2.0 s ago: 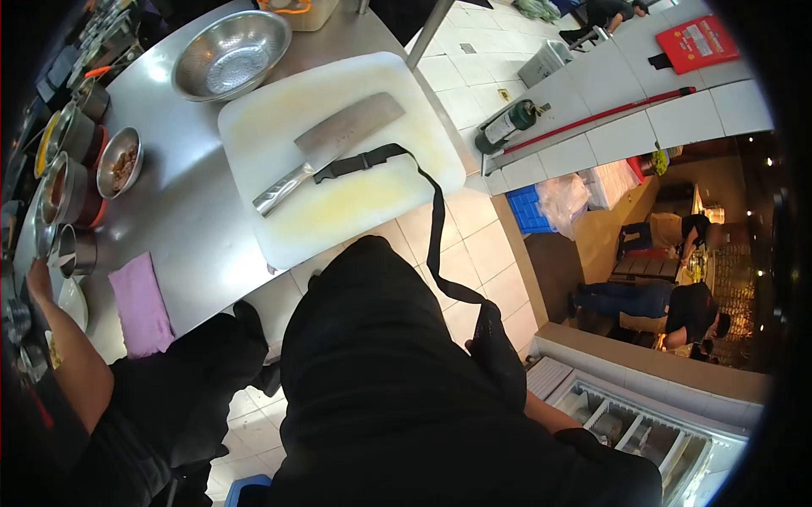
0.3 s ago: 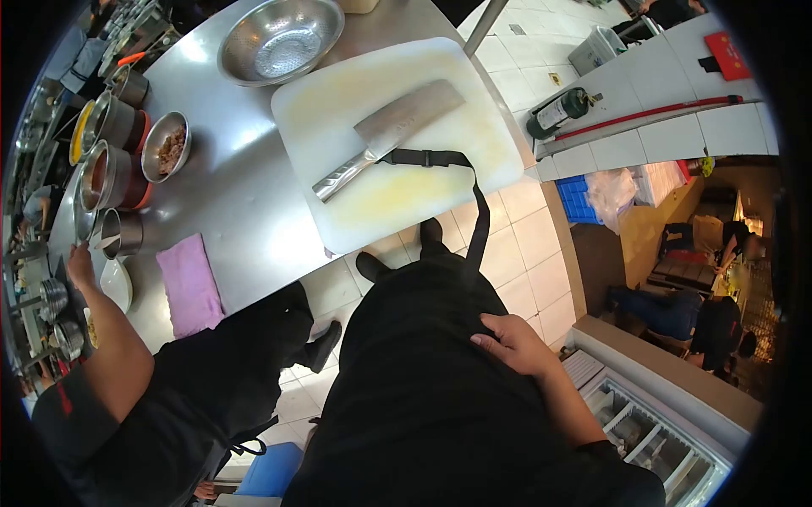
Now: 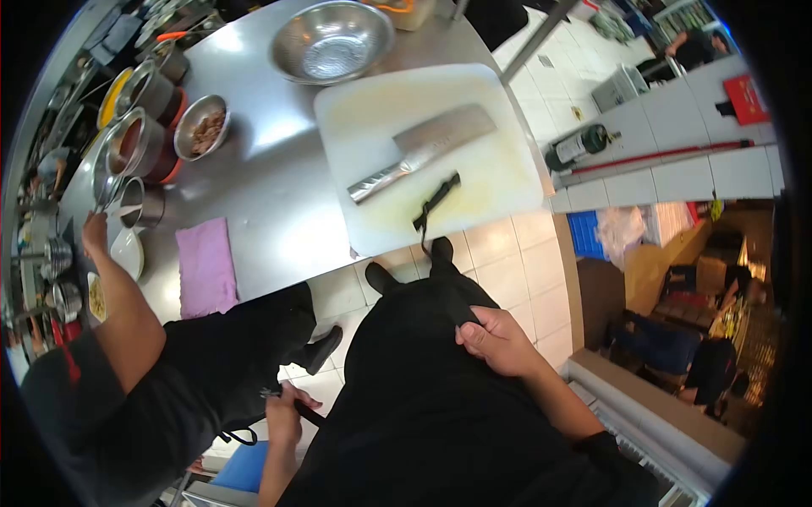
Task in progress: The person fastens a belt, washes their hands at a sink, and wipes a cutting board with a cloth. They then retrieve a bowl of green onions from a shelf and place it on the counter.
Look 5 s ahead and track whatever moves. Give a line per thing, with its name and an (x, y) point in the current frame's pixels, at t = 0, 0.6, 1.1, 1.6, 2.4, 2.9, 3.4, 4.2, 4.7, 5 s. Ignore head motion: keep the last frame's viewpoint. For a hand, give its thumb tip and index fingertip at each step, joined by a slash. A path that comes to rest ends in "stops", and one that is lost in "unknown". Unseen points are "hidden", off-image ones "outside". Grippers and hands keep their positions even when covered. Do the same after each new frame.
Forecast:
black belt with plastic buckle: (431, 209) (393, 214) (372, 219) (359, 250) (329, 256) (338, 262) (340, 255) (371, 209) (392, 196) (400, 199)
left hand: (276, 368)/(289, 390) (303, 326)/(311, 346) (290, 310)/(330, 310) (319, 282)/(355, 289) (271, 293)/(301, 298) (289, 288)/(321, 289) (336, 281)/(322, 290) (388, 239)/(380, 225) (417, 188)/(414, 207) (427, 183)/(420, 197)
right hand: (461, 323)/(460, 339) (364, 250)/(374, 259) (351, 221)/(366, 240) (346, 258)/(362, 258) (308, 276)/(336, 280) (309, 284)/(333, 284) (307, 265)/(329, 274) (379, 198)/(371, 195) (417, 181)/(413, 180) (429, 175)/(426, 173)

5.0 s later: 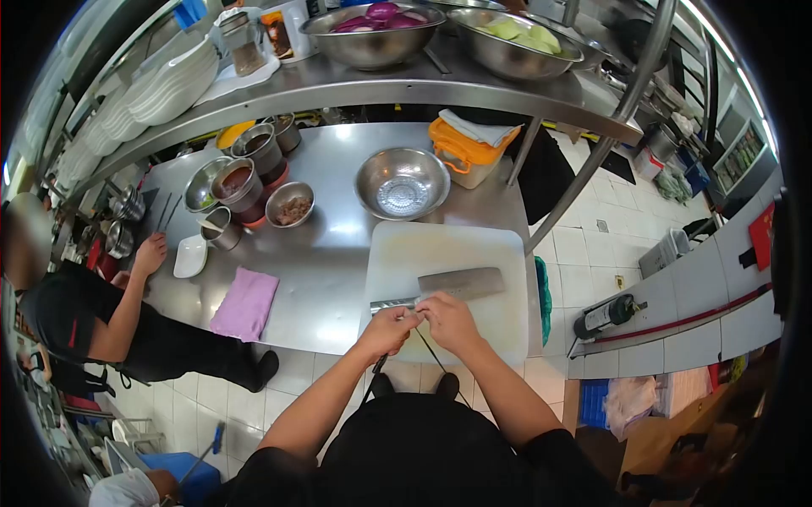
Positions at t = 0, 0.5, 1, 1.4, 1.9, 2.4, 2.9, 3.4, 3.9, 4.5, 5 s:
black belt with plastic buckle: (414, 322) (417, 337) (426, 342) (427, 345) (423, 340) (418, 348) (429, 345) (421, 353) (417, 348) (447, 361) (451, 359)
left hand: (419, 313)/(412, 322) (419, 327)/(417, 335) (424, 336)/(420, 342) (431, 324)/(424, 330) (417, 345)/(416, 345) (414, 347)/(410, 352) (428, 335)/(424, 347) (427, 332)/(422, 355) (415, 353)/(410, 349) (444, 343)/(437, 346) (446, 358)/(447, 348)
right hand: (423, 308)/(422, 306) (448, 327)/(448, 324) (479, 338)/(478, 335) (425, 352)/(435, 321) (432, 344)/(427, 334) (427, 349)/(419, 339) (431, 335)/(433, 331) (434, 357)/(443, 347) (429, 334)/(432, 335) (449, 341)/(447, 348) (460, 346)/(452, 353)

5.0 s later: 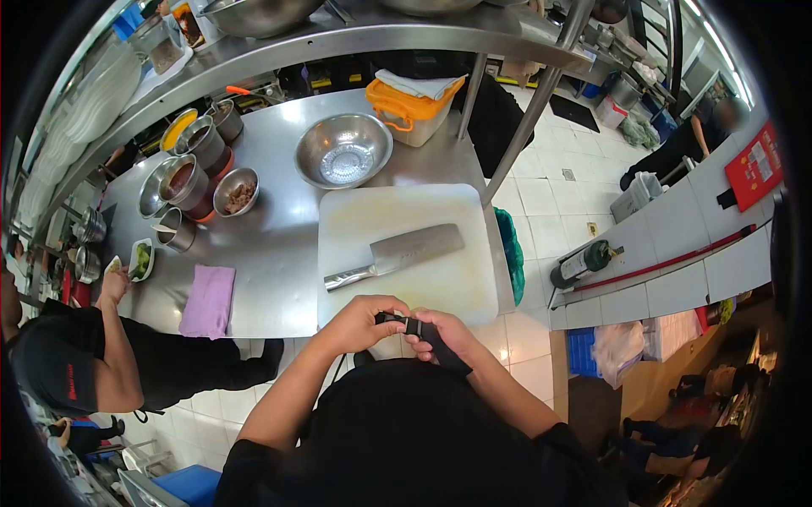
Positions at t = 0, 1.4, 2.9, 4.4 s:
black belt with plastic buckle: (411, 326) (410, 312) (437, 323) (458, 328)
left hand: (405, 326)/(405, 315) (416, 314)/(405, 309) (426, 325)/(424, 315) (463, 335)/(453, 334)
right hand: (419, 310)/(411, 319) (420, 309)/(422, 307) (440, 307)/(439, 313) (456, 307)/(455, 311)

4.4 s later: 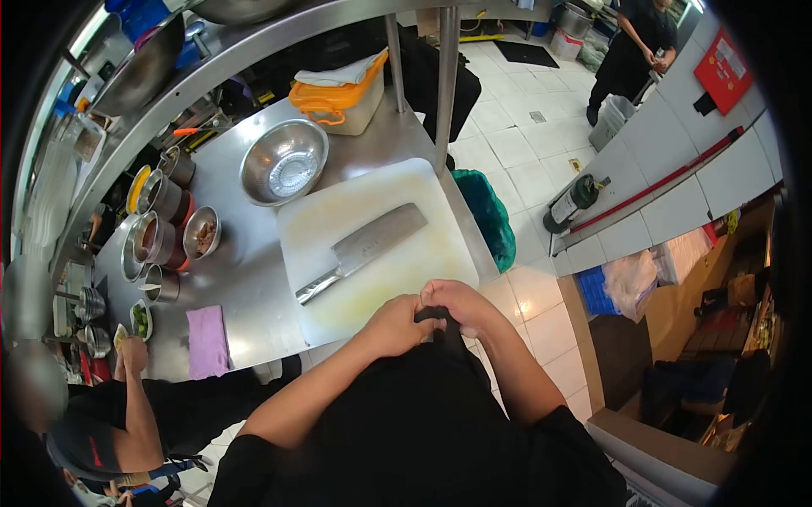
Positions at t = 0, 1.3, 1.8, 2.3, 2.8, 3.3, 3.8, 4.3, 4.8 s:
black belt with plastic buckle: (431, 313) (393, 322) (380, 326) (371, 324) (390, 319) (376, 331) stops
left hand: (436, 320)/(426, 320) (384, 323)/(379, 327) (368, 323)/(368, 329) (358, 319)/(360, 329) (373, 317)/(369, 327) (361, 326)/(356, 339) (361, 328)/(357, 336) (367, 330)/(361, 337) (376, 326)/(369, 331)
right hand: (424, 291)/(425, 296) (374, 308)/(377, 314) (361, 317)/(365, 321) (363, 307)/(367, 311) (367, 307)/(370, 310) (370, 316)/(369, 322) (388, 330)/(370, 325) (388, 322)/(373, 320) (376, 321)/(374, 321)

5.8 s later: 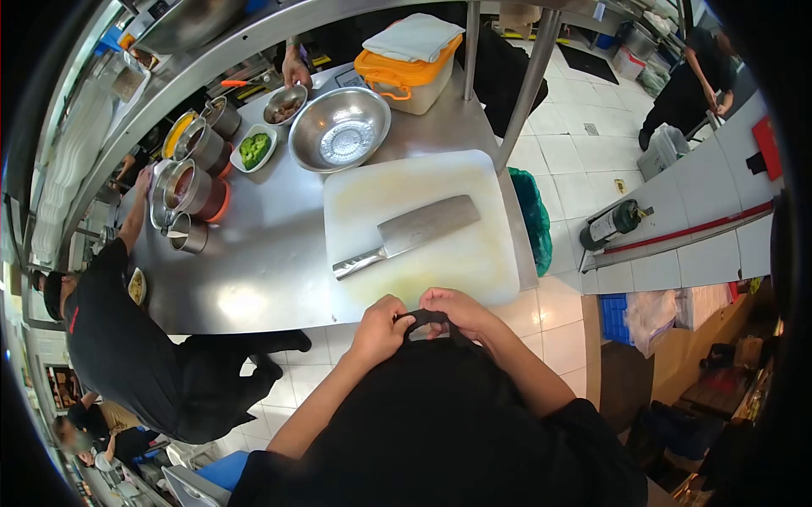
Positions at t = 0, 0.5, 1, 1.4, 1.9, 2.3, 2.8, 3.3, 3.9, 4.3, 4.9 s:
black belt with plastic buckle: (422, 317) (435, 319) (425, 327) (449, 319) (436, 324) (443, 322) (454, 331) (458, 345) (454, 341) (411, 311) (446, 307)
left hand: (407, 314)/(399, 311) (425, 317)/(415, 321) (410, 318)/(401, 318) (446, 320)/(437, 325) (432, 318)/(403, 327) (437, 319)/(413, 323) (445, 321)/(436, 327) (438, 345)/(434, 346) (342, 374)/(339, 384) (392, 321)/(381, 303) (440, 317)/(439, 307)
right hand: (424, 300)/(422, 305) (425, 305)/(425, 310) (433, 311)/(431, 315) (446, 300)/(445, 304) (439, 312)/(439, 315) (447, 306)/(446, 310) (457, 313)/(454, 317) (475, 323)/(474, 327) (484, 371)/(478, 346) (454, 305)/(456, 303) (459, 289)/(458, 292)

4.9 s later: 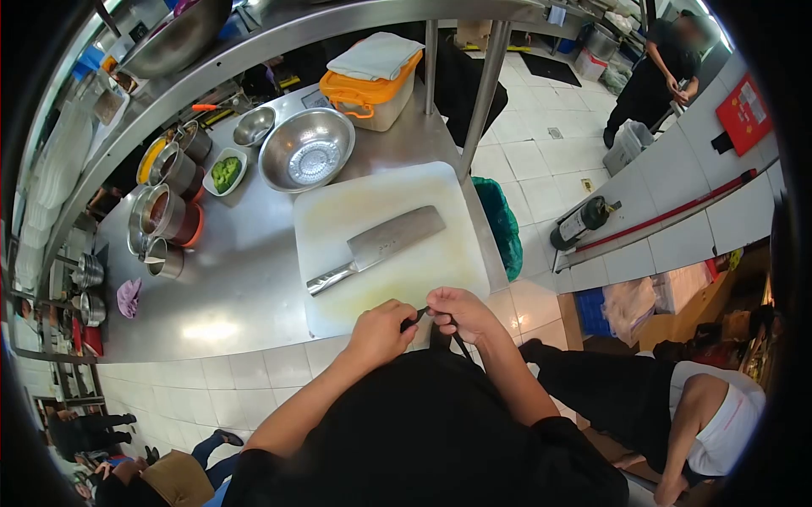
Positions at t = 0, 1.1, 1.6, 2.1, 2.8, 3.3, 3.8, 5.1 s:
black belt with plastic buckle: (419, 314) (428, 335) (471, 333) (455, 346) (481, 366) (458, 369) (451, 366) (425, 359)
left hand: (413, 324)/(412, 314) (402, 317)/(397, 322) (468, 333)/(449, 328) (447, 338)/(426, 339) (479, 368)/(460, 359) (455, 367)/(429, 360) (426, 365)/(408, 358) (365, 366)/(373, 352)
right hand: (430, 296)/(429, 299) (445, 320)/(452, 328) (462, 313)/(468, 322) (464, 335)/(469, 346) (476, 346)/(478, 355) (469, 363)/(471, 371) (474, 379)/(473, 376) (491, 330)/(484, 343)

